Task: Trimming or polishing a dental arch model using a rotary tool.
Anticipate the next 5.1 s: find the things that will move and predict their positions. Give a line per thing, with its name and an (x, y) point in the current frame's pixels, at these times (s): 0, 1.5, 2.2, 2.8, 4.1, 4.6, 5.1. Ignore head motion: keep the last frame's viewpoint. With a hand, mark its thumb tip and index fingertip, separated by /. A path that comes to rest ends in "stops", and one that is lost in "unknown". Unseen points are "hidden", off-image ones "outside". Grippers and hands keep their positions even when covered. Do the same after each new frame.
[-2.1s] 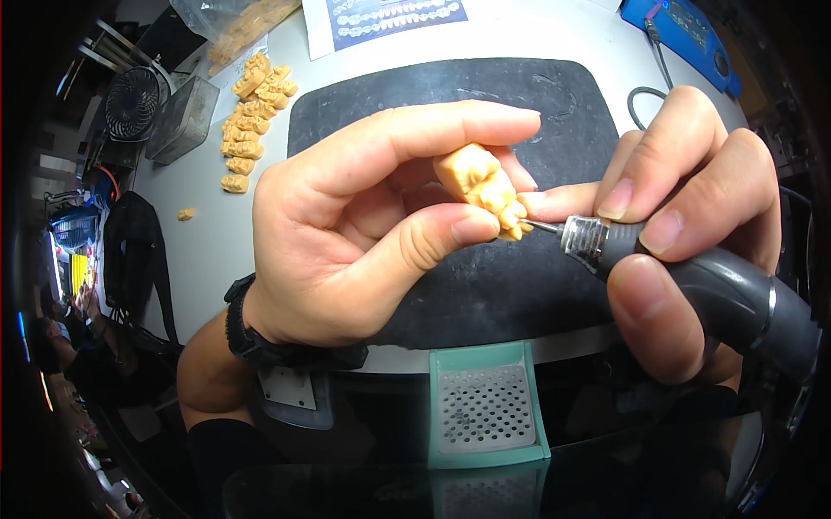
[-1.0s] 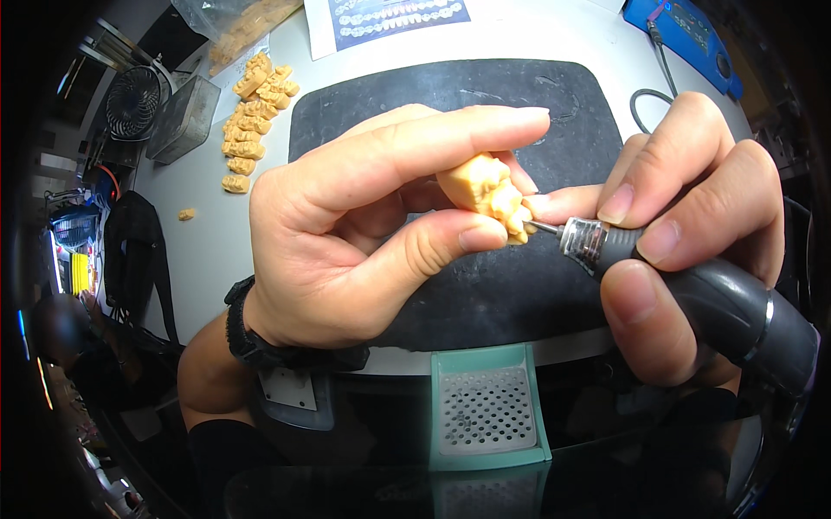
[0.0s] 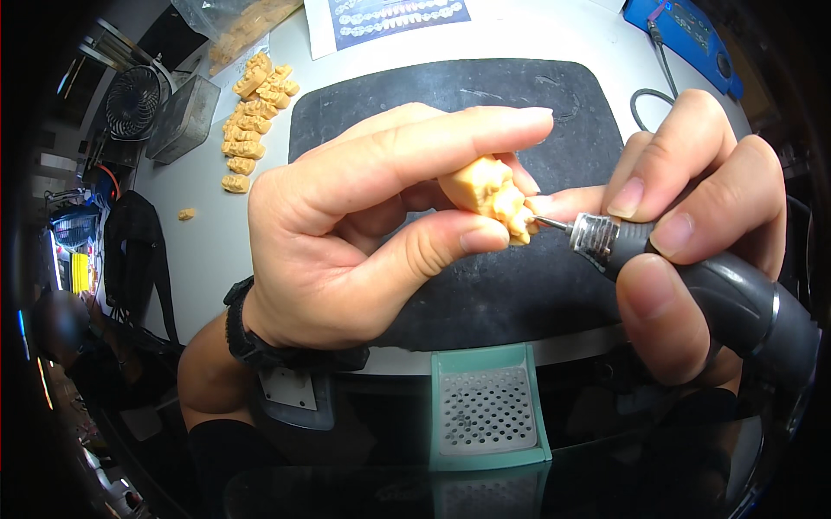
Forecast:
dark gray rotary tool handpiece: (700, 280) (698, 283) (694, 291) (696, 292) (702, 288) (718, 268) (711, 279)
right hand: (621, 294)/(677, 237) (618, 297)/(674, 244) (608, 303)/(668, 256) (606, 304)/(666, 256) (624, 298)/(680, 244) (659, 278)/(701, 216) (633, 289)/(691, 239)

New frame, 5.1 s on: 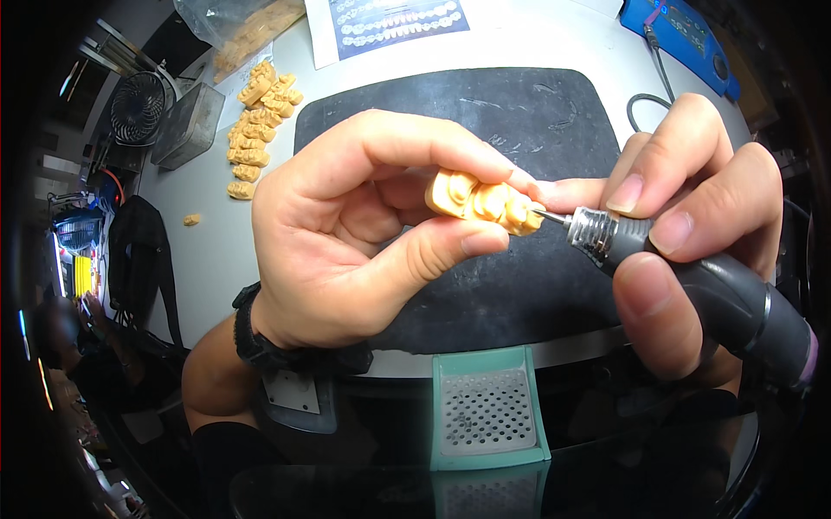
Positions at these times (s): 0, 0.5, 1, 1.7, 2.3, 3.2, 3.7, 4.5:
yellow dental arch model: (486, 202) (485, 207) (485, 208) (486, 210) (487, 206) (484, 195) (478, 182) (501, 211)
left hand: (493, 247)/(479, 152) (490, 257)/(479, 170) unknown
right hand: (621, 289)/(674, 239) (614, 299)/(671, 250) (615, 292)/(671, 248) (625, 286)/(676, 250) (634, 298)/(686, 250) (632, 298)/(686, 242) (638, 277)/(676, 221) (624, 298)/(678, 251)

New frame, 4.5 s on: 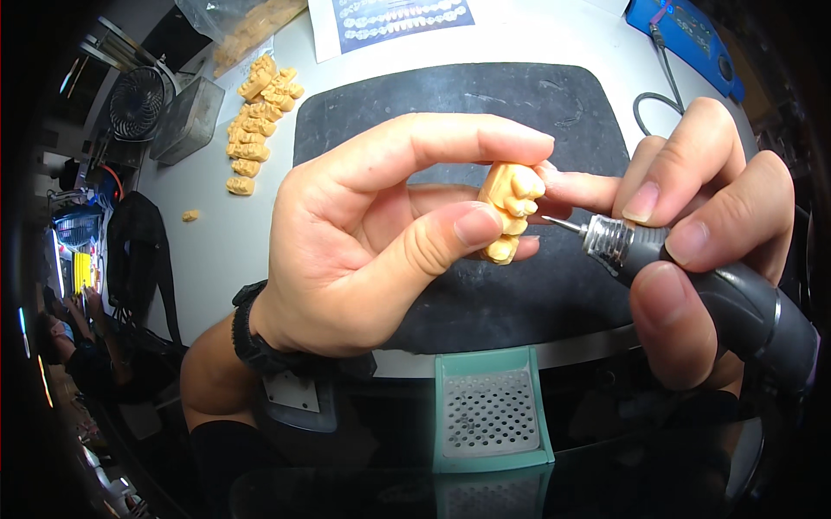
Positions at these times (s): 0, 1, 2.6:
dark gray rotary tool handpiece: (706, 284) (698, 270) (695, 267)
right hand: (636, 299)/(692, 252) (633, 291)/(678, 231) (622, 292)/(672, 232)

